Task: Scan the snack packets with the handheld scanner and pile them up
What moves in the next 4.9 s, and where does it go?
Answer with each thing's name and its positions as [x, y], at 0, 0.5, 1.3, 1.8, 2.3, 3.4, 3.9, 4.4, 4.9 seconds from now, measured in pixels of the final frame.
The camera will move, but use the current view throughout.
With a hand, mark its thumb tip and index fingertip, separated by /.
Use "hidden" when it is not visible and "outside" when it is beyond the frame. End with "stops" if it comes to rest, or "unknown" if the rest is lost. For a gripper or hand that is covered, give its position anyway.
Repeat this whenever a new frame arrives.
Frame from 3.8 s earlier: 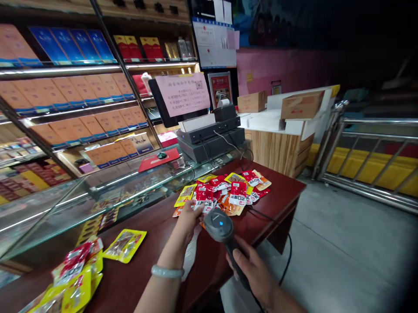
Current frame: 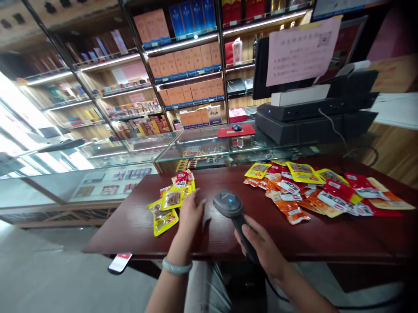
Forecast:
gray handheld barcode scanner: [229, 206] [209, 213] [237, 206] [268, 201] [270, 203] [229, 215] [242, 209] [264, 204] [238, 211]
yellow snack packet: [174, 198] [175, 199] [216, 193] [243, 182] [267, 173] stops
yellow snack packet: [164, 218] [164, 218] [164, 218] [164, 218] [164, 218] [165, 209] [220, 200] [259, 203] [265, 205]
left hand: [206, 201]/[200, 191] [178, 204]/[165, 192] [211, 190]/[203, 198] unknown
right hand: [241, 224]/[235, 230] [219, 230]/[213, 232] [251, 226]/[239, 217] [286, 223]/[267, 219] [290, 226]/[275, 226] [241, 235]/[234, 226] [258, 229]/[244, 225] [282, 225]/[267, 218] [251, 228]/[241, 222]

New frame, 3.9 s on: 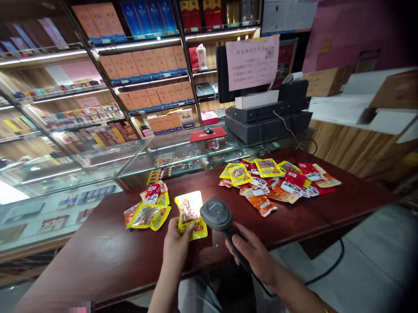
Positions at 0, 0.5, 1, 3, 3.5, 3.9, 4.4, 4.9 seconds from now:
gray handheld barcode scanner: [217, 216] [239, 205] [214, 218] [230, 208] [217, 218] [215, 220] [213, 222] [211, 226]
yellow snack packet: [191, 214] [225, 210] [240, 206] stops
yellow snack packet: [144, 216] [144, 216] [151, 216] [229, 189] stops
yellow snack packet: [161, 217] [161, 217] [161, 217] [161, 217] [161, 217] [147, 208] [166, 231] [171, 234]
left hand: [193, 222]/[186, 221] [226, 211]/[221, 201] [179, 223]/[165, 212] unknown
right hand: [233, 234]/[221, 232] [255, 223]/[243, 218] [227, 234]/[219, 229] [242, 227]/[235, 227] [230, 237]/[223, 230] [229, 239]/[223, 232] [227, 241]/[219, 236] [226, 247]/[219, 237]

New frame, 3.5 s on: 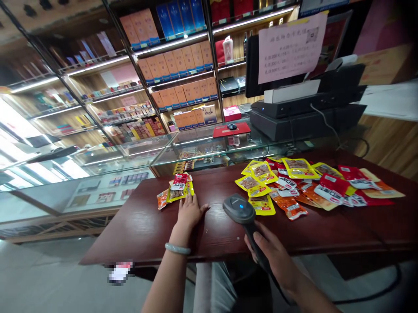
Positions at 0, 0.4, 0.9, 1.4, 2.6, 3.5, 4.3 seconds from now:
gray handheld barcode scanner: [240, 211] [239, 213] [236, 214] [234, 218] [240, 212] [257, 205] [234, 209]
yellow snack packet: [180, 193] [176, 194] [194, 215] [196, 220] [223, 202] [256, 184] [259, 187]
small red and white snack packet: [178, 183] [178, 183] [178, 183] [178, 183] [178, 183] [178, 183] [199, 186]
left hand: [206, 203]/[195, 195] [204, 194]/[193, 187] [201, 225]/[200, 217] [185, 210]/[183, 214] [208, 192]/[205, 199] [242, 181]/[240, 181] [208, 199]/[201, 190]
right hand: [254, 230]/[245, 223] [253, 232]/[245, 225] [251, 233]/[241, 228] [250, 238]/[241, 229] [258, 233]/[243, 224] [277, 228]/[261, 227] [251, 227]/[239, 221]

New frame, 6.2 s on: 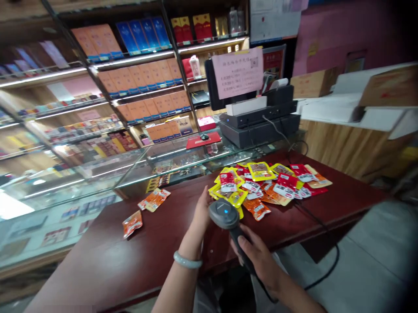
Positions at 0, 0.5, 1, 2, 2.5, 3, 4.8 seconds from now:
gray handheld barcode scanner: [225, 215] [159, 223] [146, 219] [171, 204] [183, 207] [185, 208] [221, 200]
small orange snack packet: [132, 223] [129, 225] [138, 225] [204, 212] [204, 212] [204, 212] hidden
small orange snack packet: [157, 199] [157, 199] [157, 199] [157, 198] [166, 197] hidden [199, 220]
small orange snack packet: [146, 203] [146, 203] [146, 203] [146, 203] [146, 203] [146, 203] [201, 201]
right hand: [239, 235]/[231, 230] [168, 231]/[175, 242] [153, 226]/[162, 235] [178, 211]/[185, 221] [190, 216]/[195, 227] [194, 219]/[197, 228] [231, 216]/[225, 218]

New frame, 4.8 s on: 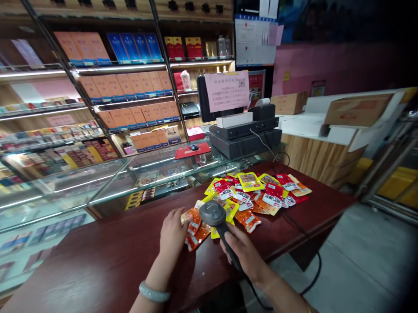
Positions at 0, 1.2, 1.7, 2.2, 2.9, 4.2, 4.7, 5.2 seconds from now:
gray handheld barcode scanner: [214, 215] hidden [178, 237] [180, 242] [196, 228] [209, 231] [200, 240] [214, 224]
yellow snack packet: [226, 207] [191, 213] [166, 232] [99, 259] stops
small orange snack packet: [180, 233] [180, 233] [180, 233] [180, 233] [180, 233] [180, 233] [180, 233] [186, 221]
small orange snack packet: [196, 237] [196, 237] [196, 237] [196, 237] [196, 237] [179, 239] [163, 242] [120, 263]
small orange snack packet: [192, 217] hidden [188, 220] [188, 220] [170, 230] [121, 257] stops
left hand: [189, 218]/[187, 212] [177, 209]/[178, 216] [146, 232]/[148, 238] unknown

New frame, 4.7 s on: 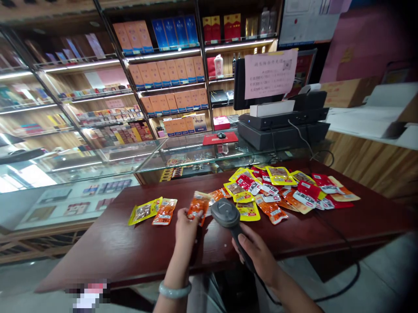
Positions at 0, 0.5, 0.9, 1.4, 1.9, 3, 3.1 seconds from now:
gray handheld barcode scanner: [226, 215] [241, 205] [243, 205] [218, 223] [220, 224] [224, 219] [227, 217]
small orange snack packet: [218, 196] [216, 196] [219, 194] [180, 202] [171, 204] [171, 211] [171, 211]
small orange snack packet: [199, 207] [169, 212] stops
left hand: [197, 211]/[187, 212] [210, 199]/[203, 190] [220, 202]/[214, 196] [179, 197]/[175, 202] [168, 199]/[166, 202] unknown
right hand: [239, 233]/[229, 227] [251, 223]/[242, 223] [256, 223]/[247, 229] [234, 243]/[223, 235] [235, 244]/[224, 236] [241, 239]/[227, 234] [243, 237]/[230, 232]

